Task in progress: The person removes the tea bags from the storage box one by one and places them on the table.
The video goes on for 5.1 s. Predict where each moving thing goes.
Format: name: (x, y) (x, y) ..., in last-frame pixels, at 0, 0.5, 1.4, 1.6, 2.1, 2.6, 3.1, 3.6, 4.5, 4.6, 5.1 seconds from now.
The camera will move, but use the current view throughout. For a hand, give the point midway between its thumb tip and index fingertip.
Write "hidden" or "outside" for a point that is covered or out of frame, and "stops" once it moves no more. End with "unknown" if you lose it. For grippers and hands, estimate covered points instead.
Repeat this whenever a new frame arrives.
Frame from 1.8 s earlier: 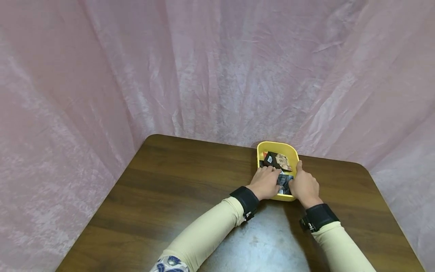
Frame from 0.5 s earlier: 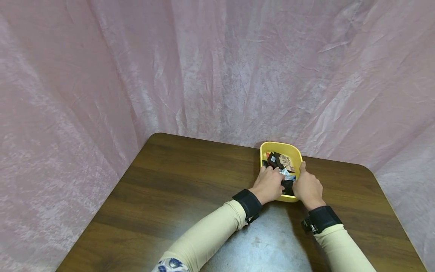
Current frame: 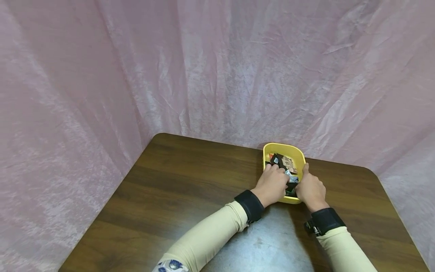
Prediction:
red and black tea bag: hidden hidden (201, 156) (195, 157) (185, 156) (181, 148) stops
left hand: (284, 185) (281, 167) (196, 154) (189, 157) (179, 159) (178, 159) (177, 161) (175, 160) (175, 155) (176, 153) (209, 149)

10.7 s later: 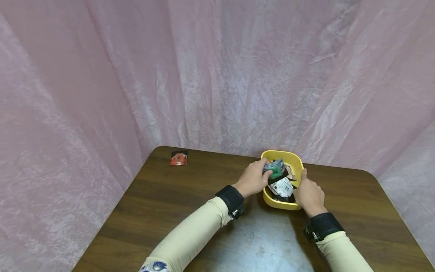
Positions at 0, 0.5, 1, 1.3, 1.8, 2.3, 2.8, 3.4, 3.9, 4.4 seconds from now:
green and black tea bag: (275, 168) (242, 159) (218, 170) (212, 173) (208, 169) (208, 164) (208, 161) (208, 161) (209, 161) (205, 161)
left hand: (268, 169) (235, 160) (213, 168) (206, 173) (203, 172) (203, 168) (203, 165) (202, 166) (206, 162) (239, 164)

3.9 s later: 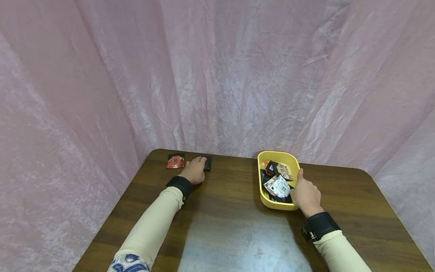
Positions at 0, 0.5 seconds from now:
left hand: (203, 165) (236, 165)

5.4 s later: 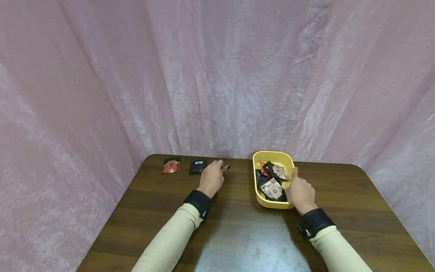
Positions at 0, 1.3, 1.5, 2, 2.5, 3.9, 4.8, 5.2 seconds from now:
left hand: (221, 168) (220, 175) (219, 175) (218, 175) (218, 175) (274, 179) (273, 188) (272, 187)

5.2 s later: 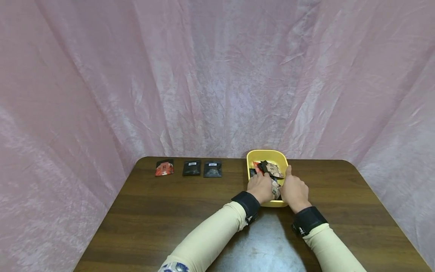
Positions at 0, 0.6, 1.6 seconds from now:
beige and black tea bag: (275, 188) (276, 183) (274, 178)

